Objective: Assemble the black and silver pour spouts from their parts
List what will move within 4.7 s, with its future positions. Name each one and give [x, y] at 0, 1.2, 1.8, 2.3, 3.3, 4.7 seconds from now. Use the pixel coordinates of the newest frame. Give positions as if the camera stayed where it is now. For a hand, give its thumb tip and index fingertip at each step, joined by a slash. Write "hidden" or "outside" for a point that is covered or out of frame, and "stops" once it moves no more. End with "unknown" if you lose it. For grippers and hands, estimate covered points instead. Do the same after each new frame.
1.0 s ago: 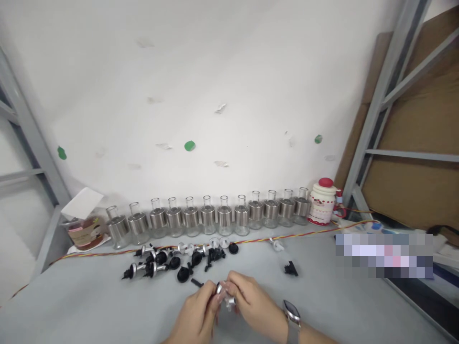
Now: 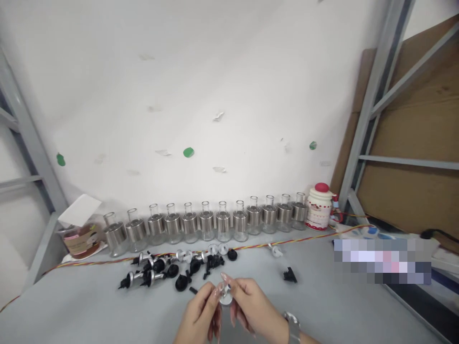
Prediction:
silver pour spout with black stopper: [225, 295] [207, 279] [211, 279] [210, 283] [218, 293] [218, 287]
left hand: [221, 289]/[222, 310] [208, 274]/[214, 279] [214, 286]/[212, 272] [216, 287]/[216, 278] [222, 299]/[222, 285] [222, 293]/[226, 290]
right hand: [225, 273]/[228, 306] [229, 268]/[222, 270] [234, 284]/[230, 284] [233, 273]/[233, 273] [238, 259]/[236, 261] [228, 274]/[228, 274]

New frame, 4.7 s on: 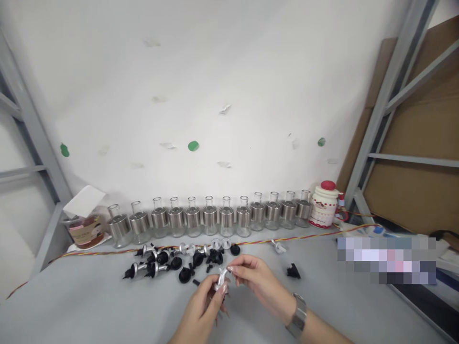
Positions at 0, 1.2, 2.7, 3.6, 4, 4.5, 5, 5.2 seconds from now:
silver pour spout with black stopper: [222, 281] [221, 280] [178, 252] [205, 273] [213, 290] [217, 295] stops
thin black spout cap: [196, 282] [196, 282] [196, 285] [232, 274] [226, 277] [225, 288] stops
left hand: [226, 286]/[230, 284] [224, 288]/[230, 286] [184, 251]/[185, 246] [216, 271]/[216, 271] [229, 292]/[222, 293] [231, 293]/[228, 302] [229, 294]/[227, 302] [226, 292]/[225, 301]
right hand: [233, 269]/[232, 268] [242, 253]/[226, 272] [195, 287]/[199, 276] [239, 277]/[235, 280] [234, 282]/[237, 279] [232, 287]/[235, 284] stops

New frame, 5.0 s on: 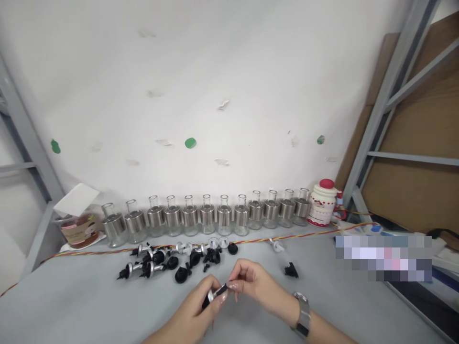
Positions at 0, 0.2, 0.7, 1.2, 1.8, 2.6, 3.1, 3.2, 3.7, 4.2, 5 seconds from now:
silver pour spout with black stopper: [211, 296] [211, 296] [211, 297] [217, 292] [195, 282] hidden hidden hidden [158, 277] stops
thin black spout cap: [222, 290] [221, 289] [222, 292] [222, 285] [211, 282] hidden hidden hidden hidden hidden hidden
silver spout with white stem: [277, 246] [277, 246] [277, 246] [277, 246] [277, 246] [277, 246] [274, 244] [273, 244] [221, 290] [208, 281] [206, 280]
left hand: [225, 294]/[223, 303] [222, 292]/[222, 302] [225, 294]/[219, 302] [221, 279]/[217, 295] [214, 269]/[202, 291] [177, 256]/[175, 260] [166, 265]/[166, 268] [174, 263]/[172, 266] [225, 286]/[229, 288] [208, 263]/[216, 274] [206, 260]/[212, 278]
right hand: [230, 285]/[234, 282] [229, 285]/[233, 283] [228, 287]/[235, 284] [226, 279]/[232, 283] [236, 276]/[227, 267] [245, 264]/[239, 252] [276, 244]/[276, 245] [275, 244]/[274, 246] [227, 302]/[222, 267] [287, 263]/[281, 257] unknown

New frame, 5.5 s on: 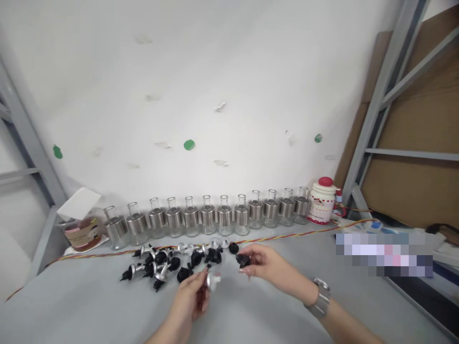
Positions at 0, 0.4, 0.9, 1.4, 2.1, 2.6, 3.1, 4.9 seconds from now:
silver spout with white stem: [212, 281] [212, 282] [213, 283] [219, 280] [210, 279] [221, 278] [222, 288] [224, 296]
black ribbed stopper: [243, 260] [228, 277] [227, 278] [230, 267] [217, 276] [228, 271] [227, 278] [231, 292]
left hand: [210, 268]/[216, 277] [213, 276]/[220, 272] [214, 273]/[222, 273] [217, 275]/[222, 283] [212, 268]/[216, 279] [218, 277]/[224, 272] [228, 294]/[220, 259] unknown
right hand: [243, 271]/[240, 258] [235, 276]/[229, 272] [237, 277]/[230, 274] [234, 267]/[236, 264] [230, 290]/[225, 285] [233, 273]/[231, 267] [234, 265]/[230, 270] [231, 279]/[225, 272]

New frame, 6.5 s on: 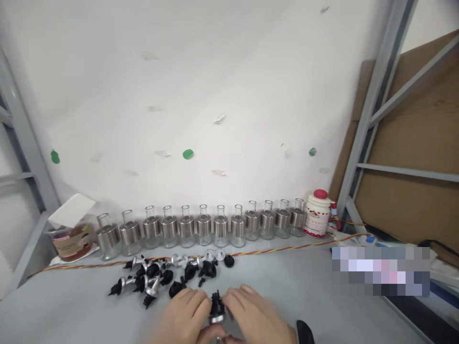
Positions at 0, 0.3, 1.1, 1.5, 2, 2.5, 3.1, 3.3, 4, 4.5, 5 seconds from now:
silver spout with white stem: [217, 320] [222, 327] [223, 321] [226, 330] [219, 305] [217, 303] [219, 302] [220, 312] [225, 331] [222, 312] [212, 293]
black ribbed stopper: [217, 307] [221, 312] [224, 306] [227, 313] [220, 293] [224, 300] [228, 302] [227, 307] [233, 329] [230, 311] [216, 301]
left hand: [223, 327]/[211, 315] [230, 341]/[212, 327] [227, 328]/[214, 321] [231, 338]/[218, 330] [221, 307]/[217, 304] [221, 315]/[219, 293] [222, 310]/[220, 322] [225, 322]/[221, 323] [238, 337]/outside [219, 318]/[218, 330] [216, 305]/[217, 313]
right hand: [224, 334]/[224, 313] [227, 332]/[231, 324] [229, 325]/[232, 317] [234, 328]/[235, 330] [230, 314]/[229, 308] [223, 304]/[222, 293] [228, 292]/[234, 307] [227, 289]/[238, 310] [235, 313]/[241, 337] [222, 287]/[228, 313] [222, 288]/[221, 313]

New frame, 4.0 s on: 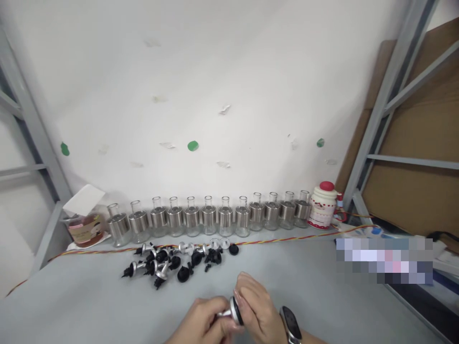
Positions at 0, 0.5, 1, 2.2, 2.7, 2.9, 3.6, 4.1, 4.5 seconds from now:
silver spout with white stem: [231, 311] [227, 294] [218, 278] [225, 292] [219, 284] [220, 287] [226, 294] [231, 301] [226, 279]
black ribbed stopper: [238, 310] [235, 294] [222, 285] [225, 286] [220, 281] [226, 293] [225, 304] [228, 308] [226, 291]
left hand: [243, 316]/[227, 332] [224, 300]/[223, 310] [221, 289]/[222, 295] [220, 273]/[227, 300] [216, 271]/[221, 277] [224, 283]/[219, 301] [224, 287]/[218, 308] [225, 292]/[217, 317] [218, 280]/[220, 299]
right hand: [240, 295]/[245, 317] [227, 272]/[233, 296] [227, 273]/[226, 295] [225, 269]/[225, 291] [218, 293]/[224, 291] [217, 308]/[223, 305] [216, 319]/[222, 316] [221, 330]/[228, 321] [224, 294]/[228, 301]

